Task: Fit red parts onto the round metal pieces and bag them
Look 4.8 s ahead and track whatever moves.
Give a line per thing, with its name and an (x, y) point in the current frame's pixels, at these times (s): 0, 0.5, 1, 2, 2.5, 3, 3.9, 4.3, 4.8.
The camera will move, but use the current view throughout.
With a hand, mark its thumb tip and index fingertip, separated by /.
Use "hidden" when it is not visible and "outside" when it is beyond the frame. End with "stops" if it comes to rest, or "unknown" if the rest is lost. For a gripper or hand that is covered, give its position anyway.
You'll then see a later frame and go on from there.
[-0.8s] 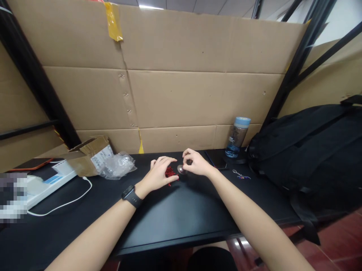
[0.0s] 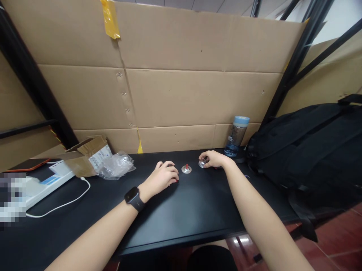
round metal disc: (203, 163) (203, 163) (203, 163) (172, 160) (171, 159) (170, 160) (174, 162) (172, 167) (185, 179)
small red plastic part: hidden hidden hidden hidden hidden (169, 160) (174, 164) (177, 165) (187, 174)
left hand: (177, 180)/(178, 182) (178, 173)/(177, 175) (175, 173)/(175, 175) (170, 161)/(171, 161) (168, 161)/(170, 162) (169, 161)/(170, 162) (174, 166)/(174, 160) (176, 174)/(175, 166) (166, 170)/(171, 169)
right hand: (206, 168)/(200, 161) (205, 163)/(200, 159) (204, 172)/(200, 158) (173, 169)/(175, 156) (171, 167)/(176, 156) (170, 168)/(174, 159) (175, 166)/(176, 169) (180, 165)/(181, 167) (188, 173)/(188, 174)

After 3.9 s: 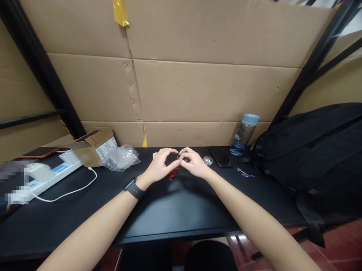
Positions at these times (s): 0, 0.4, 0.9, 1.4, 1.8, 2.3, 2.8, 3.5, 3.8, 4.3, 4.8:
round metal disc: (190, 166) (190, 166) (190, 166) (188, 166) (188, 166) (188, 166) (190, 165) (191, 166) (190, 166) (185, 152) (181, 151)
round metal disc: (179, 157) (176, 162) (189, 175) (189, 176) (189, 176) (189, 176) (189, 176) (188, 178) (184, 176) hidden hidden
small red plastic part: (179, 159) (181, 161) (190, 170) (190, 173) (190, 173) (190, 173) (190, 173) hidden hidden hidden hidden
small clear plastic bag: hidden hidden hidden hidden hidden hidden (146, 142) (177, 153) stops
left hand: (178, 161)/(178, 155) (180, 169)/(180, 161) (170, 165)/(175, 164) (135, 162)/(138, 153) (135, 166)/(139, 156) (135, 161)/(140, 152) (148, 146)/(151, 145) (188, 178)/(191, 179) (184, 173)/(183, 175) (173, 156)/(173, 158) (171, 152)/(172, 155)
right hand: (180, 161)/(180, 164) (185, 161)/(185, 163) (192, 169)/(192, 170) (192, 166)/(189, 164) (192, 166)/(189, 164) (192, 167)/(189, 165) (192, 164)/(189, 162) (194, 166)/(190, 166) (193, 165)/(190, 165) (188, 151)/(187, 153) (185, 149)/(184, 152)

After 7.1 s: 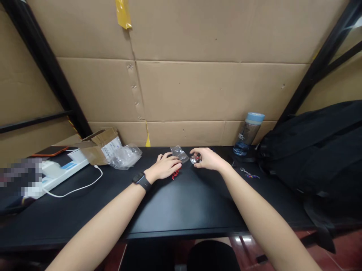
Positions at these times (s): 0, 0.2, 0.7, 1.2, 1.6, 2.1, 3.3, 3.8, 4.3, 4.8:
round metal disc: (194, 159) (194, 160) (193, 163) (191, 163) (190, 162) hidden hidden hidden hidden (179, 150)
left hand: (181, 165)/(183, 164) (186, 170)/(189, 168) (186, 173)/(190, 170) (186, 173)/(191, 171) (186, 174)/(190, 171) (186, 174)/(191, 173) (178, 160)/(179, 161) (176, 156)/(179, 155) (175, 155)/(180, 154) (176, 152)/(176, 152)
right hand: (196, 165)/(190, 155) (197, 166)/(192, 159) (196, 170)/(196, 165) unknown

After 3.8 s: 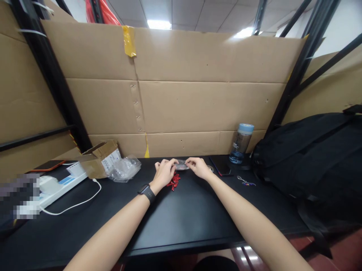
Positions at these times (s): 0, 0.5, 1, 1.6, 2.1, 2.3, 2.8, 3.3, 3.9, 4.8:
small clear plastic bag: (181, 165) (179, 166) (178, 160) (175, 160) (179, 161) (179, 161) (179, 161) (179, 162) (178, 165) (162, 162)
left hand: (175, 166)/(178, 165) (174, 165)/(179, 164) (176, 163)/(175, 162) (172, 159)/(170, 159) (176, 161)/(176, 160) (177, 162)/(177, 161) (176, 164)/(175, 165) (177, 164)/(174, 165) (176, 167)/(173, 159) (160, 168)/(161, 165)

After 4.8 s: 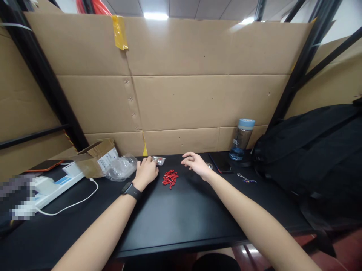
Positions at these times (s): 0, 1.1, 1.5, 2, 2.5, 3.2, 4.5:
small clear plastic bag: (159, 160) (152, 158) stops
round metal disc: hidden (205, 166) (205, 167) (202, 164) (201, 161) (177, 164) (177, 167)
left hand: (157, 167)/(159, 163) (174, 176)/(173, 176) (173, 175)/(172, 177) (173, 172)/(172, 174) (174, 170)/(173, 171) (174, 165)/(175, 165) (175, 168)/(176, 169)
right hand: (184, 163)/(183, 158) (206, 172)/(201, 162) (208, 172)/(201, 164) (203, 172)/(199, 162) (200, 167)/(197, 158) (176, 173)/(177, 160) (178, 169)/(178, 170)

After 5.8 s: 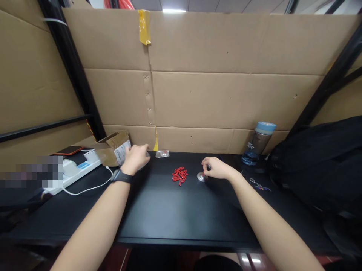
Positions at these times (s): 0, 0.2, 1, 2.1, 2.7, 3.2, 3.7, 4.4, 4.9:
small clear plastic bag: hidden (143, 156) (191, 157) stops
round metal disc: hidden hidden (212, 165) (212, 165) (204, 159) (190, 161) (188, 160) stops
left hand: (150, 158)/(151, 152) (143, 161)/(145, 155) (188, 167)/(193, 165) (186, 173)/(184, 174) (187, 166)/(186, 167) (186, 165)/(187, 164) stops
right hand: (206, 172)/(206, 174) (205, 174)/(204, 174) (211, 165)/(210, 163) (214, 169)/(210, 165) (204, 166)/(202, 158) (191, 169)/(190, 159) (188, 169)/(189, 158) (187, 167)/(191, 158) (189, 163)/(189, 163)

